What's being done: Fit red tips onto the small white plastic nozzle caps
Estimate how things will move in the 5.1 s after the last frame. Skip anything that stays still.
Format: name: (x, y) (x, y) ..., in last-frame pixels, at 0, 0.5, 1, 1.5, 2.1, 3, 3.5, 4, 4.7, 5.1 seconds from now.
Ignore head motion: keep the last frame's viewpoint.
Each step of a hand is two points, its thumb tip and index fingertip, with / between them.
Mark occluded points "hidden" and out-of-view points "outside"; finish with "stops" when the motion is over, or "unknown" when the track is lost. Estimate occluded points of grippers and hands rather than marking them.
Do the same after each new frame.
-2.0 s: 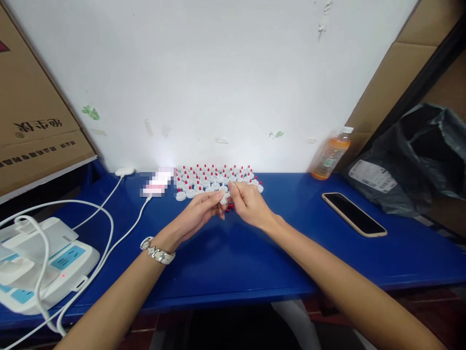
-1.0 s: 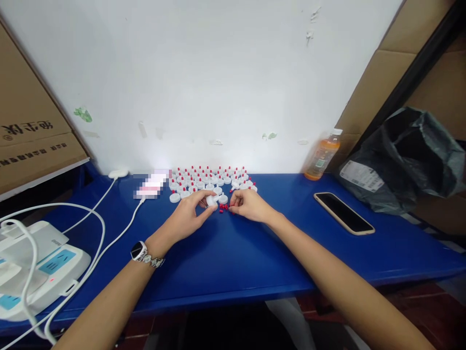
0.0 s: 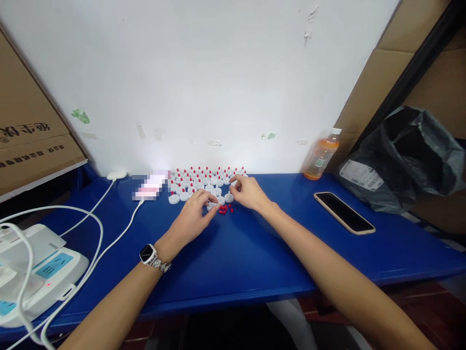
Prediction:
white plastic nozzle cap: (234, 184) (235, 183) (212, 196) (216, 203) (207, 197) (222, 204) (232, 198) (230, 191) hidden hidden
white plastic nozzle cap: hidden hidden hidden hidden hidden hidden hidden (247, 193) (225, 195) (213, 190)
small red tip: hidden hidden (215, 188) (226, 195) (239, 202) hidden hidden hidden hidden hidden
small red tip: hidden hidden hidden hidden hidden hidden hidden (251, 183) (239, 196) (231, 204)
left hand: (220, 205)/(220, 204) (219, 206)/(220, 208) (218, 202)/(217, 190) (220, 211)/(222, 203) (212, 201)/(215, 197) (226, 212)/(221, 196) (213, 209)/(213, 212) (216, 205)/(217, 208) (231, 201)/(233, 196) (217, 194)/(219, 183)
right hand: (233, 189)/(229, 185) (240, 186)/(234, 180) (214, 194)/(219, 193) (219, 195)/(227, 206) (236, 193)/(242, 203) (228, 200)/(228, 202) (234, 198)/(231, 195) (252, 191)/(249, 186) (229, 189)/(234, 198) (233, 202)/(236, 204)

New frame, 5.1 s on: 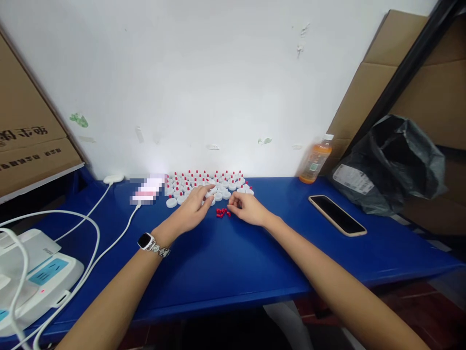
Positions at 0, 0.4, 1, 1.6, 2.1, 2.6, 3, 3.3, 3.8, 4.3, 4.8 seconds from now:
white plastic nozzle cap: (211, 193) (219, 200) (233, 200) (233, 200) hidden hidden hidden hidden hidden hidden hidden
white plastic nozzle cap: hidden hidden (241, 191) (245, 192) (222, 202) (223, 200) (217, 199) (221, 202) (244, 201) (241, 200) hidden
white plastic nozzle cap: hidden hidden hidden hidden hidden hidden hidden hidden hidden (236, 190) (223, 199)
small red tip: hidden hidden hidden (245, 185) (241, 192) (235, 200) (230, 207) hidden hidden hidden hidden
left hand: (214, 197)/(216, 187) (224, 206)/(223, 186) (228, 207)/(228, 199) (230, 207)/(232, 202) (229, 206)/(230, 200) (228, 200)/(230, 203) (223, 203)/(222, 195) (229, 208)/(226, 196) (228, 203)/(225, 198) (229, 202)/(228, 203) (229, 205)/(228, 199)
right hand: (231, 206)/(233, 207) (226, 200)/(224, 198) (246, 193)/(242, 188) (248, 190)/(246, 188) (227, 196)/(232, 202) (228, 189)/(236, 205) (235, 210)/(232, 210) (234, 207)/(227, 198) (247, 198)/(245, 198) (236, 187)/(236, 186) (227, 194)/(229, 199)

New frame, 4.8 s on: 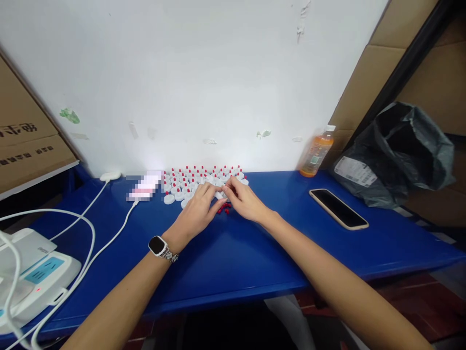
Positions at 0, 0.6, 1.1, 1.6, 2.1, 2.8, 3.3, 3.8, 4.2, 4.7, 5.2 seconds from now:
white plastic nozzle cap: hidden hidden hidden hidden hidden hidden (213, 193) (206, 192) (220, 199) (239, 201) hidden
small red tip: (224, 188) hidden hidden (232, 205) hidden hidden hidden hidden hidden hidden hidden
left hand: (225, 200)/(225, 194) (227, 196)/(226, 195) (219, 188)/(217, 200) (220, 202)/(217, 190) (212, 196)/(209, 189) (219, 198)/(219, 198) (219, 197)/(219, 189) (213, 196)/(212, 185) (226, 204)/(224, 195) (226, 204)/(223, 198) (225, 203)/(223, 201)
right hand: (223, 189)/(226, 194) (226, 184)/(232, 198) (226, 182)/(232, 197) (235, 208)/(230, 203) (218, 195)/(217, 198) (231, 177)/(230, 177) (218, 186)/(222, 190) (233, 196)/(240, 201) (228, 202)/(226, 196) (240, 196)/(240, 197) (241, 190)/(238, 184)

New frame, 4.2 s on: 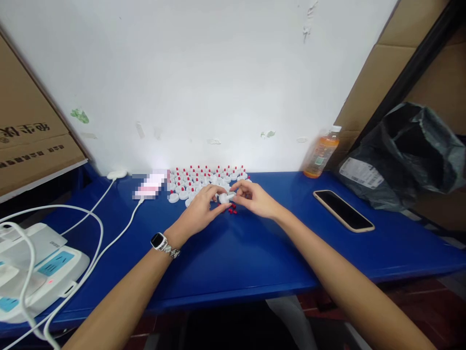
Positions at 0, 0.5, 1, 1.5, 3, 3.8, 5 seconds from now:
white plastic nozzle cap: (224, 198) (243, 201) hidden hidden hidden hidden hidden
white plastic nozzle cap: hidden hidden hidden (248, 185) (222, 198) (239, 196) hidden
small red tip: hidden hidden hidden (249, 179) (235, 203) hidden hidden
right hand: (232, 202)/(230, 195) (244, 196)/(244, 197) (245, 190)/(243, 184) (248, 183)/(247, 182) (240, 206)/(235, 203) (244, 191)/(241, 185) (229, 180)/(238, 194)

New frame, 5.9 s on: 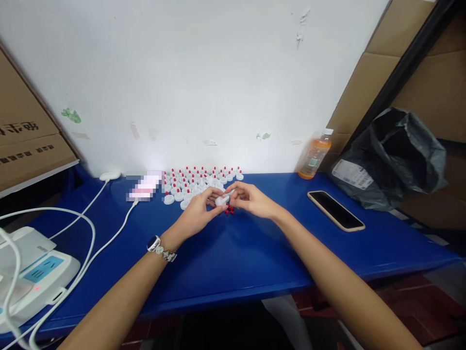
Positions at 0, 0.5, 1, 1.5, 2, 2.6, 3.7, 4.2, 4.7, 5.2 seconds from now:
white plastic nozzle cap: (221, 200) (242, 203) (233, 196) (233, 196) hidden hidden hidden hidden hidden hidden
white plastic nozzle cap: hidden hidden hidden (228, 174) (222, 200) (218, 197) (234, 196) (234, 196) hidden hidden
white plastic nozzle cap: (240, 176) (240, 176) (240, 176) (240, 176) (240, 176) (240, 176) (239, 175) (231, 181) (230, 199) (217, 198)
small red tip: hidden hidden hidden (230, 169) (232, 183) (234, 201) hidden hidden hidden hidden
small red tip: hidden hidden hidden hidden (239, 168) (239, 168) (240, 169) (236, 176) (232, 188) (228, 201)
left hand: (228, 206)/(225, 197) (227, 201)/(223, 196) (227, 201)/(223, 198) (222, 198)/(219, 187) (228, 206)/(229, 196) (225, 205)/(223, 190) (231, 206)/(230, 202) (230, 203)/(228, 186) (233, 204)/(234, 198) (225, 201)/(224, 194)
right hand: (231, 204)/(226, 197) (245, 199)/(244, 198) (239, 178)/(237, 175) (231, 171)/(231, 172) (225, 192)/(232, 202) (236, 202)/(235, 200) (242, 173)/(242, 170) (236, 179)/(237, 181) (232, 184)/(237, 201) (231, 200)/(228, 200)

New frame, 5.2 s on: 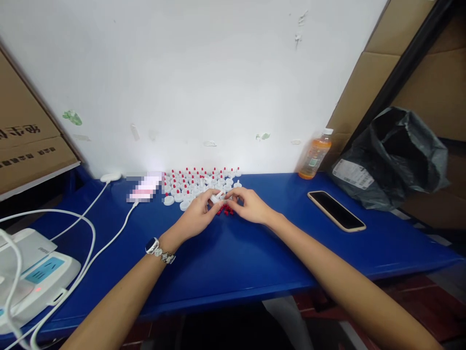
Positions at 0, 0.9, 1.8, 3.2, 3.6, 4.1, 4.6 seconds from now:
white plastic nozzle cap: (216, 198) (219, 200) (238, 199) hidden hidden hidden hidden
white plastic nozzle cap: hidden hidden hidden (223, 197) (216, 197) (234, 199) (239, 194)
left hand: (224, 202)/(223, 194) (225, 204)/(223, 196) (227, 206)/(224, 199) (226, 203)/(228, 193) (220, 200)/(219, 193) (232, 210)/(227, 196) (228, 206)/(224, 201)
right hand: (230, 200)/(228, 201) (232, 203)/(232, 204) (241, 198)/(237, 193) (228, 186)/(234, 200) (228, 201)/(230, 201) (235, 199)/(237, 199) (241, 189)/(239, 185)

